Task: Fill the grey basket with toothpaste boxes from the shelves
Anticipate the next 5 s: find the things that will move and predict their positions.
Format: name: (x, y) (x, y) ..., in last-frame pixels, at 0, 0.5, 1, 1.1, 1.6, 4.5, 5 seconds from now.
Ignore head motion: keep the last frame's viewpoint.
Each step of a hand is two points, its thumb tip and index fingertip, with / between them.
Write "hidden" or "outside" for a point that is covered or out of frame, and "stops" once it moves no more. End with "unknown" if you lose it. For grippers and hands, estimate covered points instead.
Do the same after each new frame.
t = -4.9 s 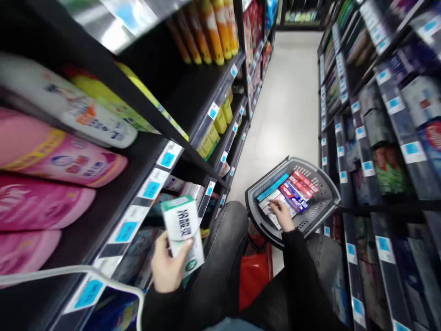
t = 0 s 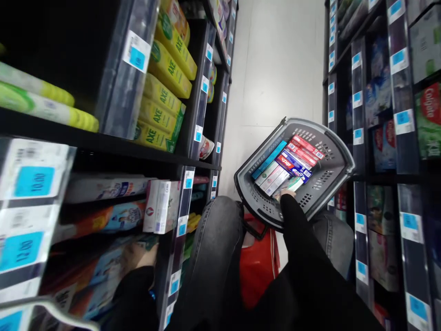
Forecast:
green and white toothpaste box with portrait: hidden hidden (134, 267) (134, 281) hidden hidden (281, 193)

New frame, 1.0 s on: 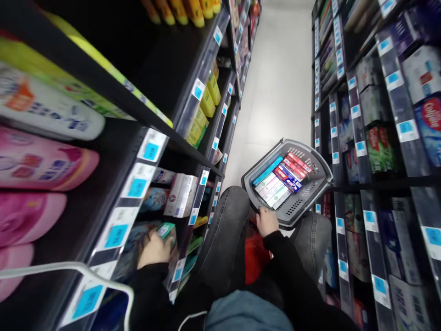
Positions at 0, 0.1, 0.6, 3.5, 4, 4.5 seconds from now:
green and white toothpaste box with portrait: (164, 234) (168, 239) (237, 304) hidden (277, 195) (278, 213)
white and pink toothpaste box: (174, 194) (174, 194) (174, 194) (174, 194) (177, 194) (207, 211)
left hand: (170, 236)/(158, 229) (172, 234)/(156, 223) outside/(197, 265) (202, 217)/(196, 210) (191, 207)/(178, 204) (200, 222)/(208, 218)
right hand: (259, 214)/(257, 212) (254, 225)/(251, 220) outside/(267, 285) unknown

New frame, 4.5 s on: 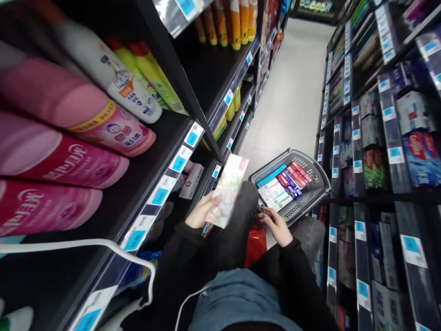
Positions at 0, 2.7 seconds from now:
white and pink toothpaste box: (192, 180) (281, 162)
left hand: (223, 196)/(225, 198) (272, 173)/(268, 170)
right hand: (265, 214)/(260, 209) (286, 169)/(279, 168)

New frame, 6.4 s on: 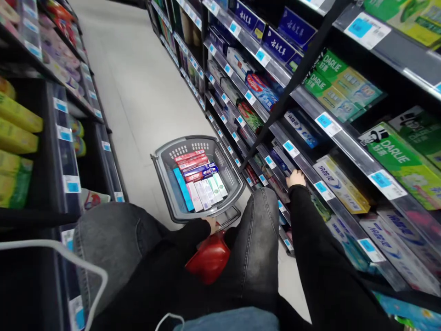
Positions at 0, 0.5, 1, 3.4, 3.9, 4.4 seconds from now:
grey shopping basket: (198, 180) (191, 179) (175, 177) stops
blue and white toothpaste box: (284, 162) (283, 158) (228, 190) hidden (235, 228) (224, 201)
blue and white toothpaste box: hidden hidden hidden (227, 198) (236, 196) (246, 194)
left hand: (219, 227)/(215, 224) (223, 217)/(222, 210) (220, 191)/(227, 182) unknown
right hand: (288, 178)/(295, 172) (288, 173)/(298, 168) (240, 209)/(247, 199) (233, 212)/(231, 214) unknown

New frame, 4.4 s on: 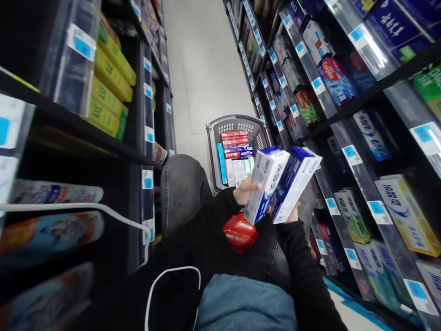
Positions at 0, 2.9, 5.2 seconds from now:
blue and white toothpaste box: (265, 185) (242, 171) (242, 171)
blue and white toothpaste box: (294, 185) (245, 164) (250, 164)
left hand: (262, 186)/(277, 177) (236, 184)/(231, 180) (234, 184)/(228, 180)
right hand: (292, 196)/(273, 194) (249, 174)/(250, 173) unknown

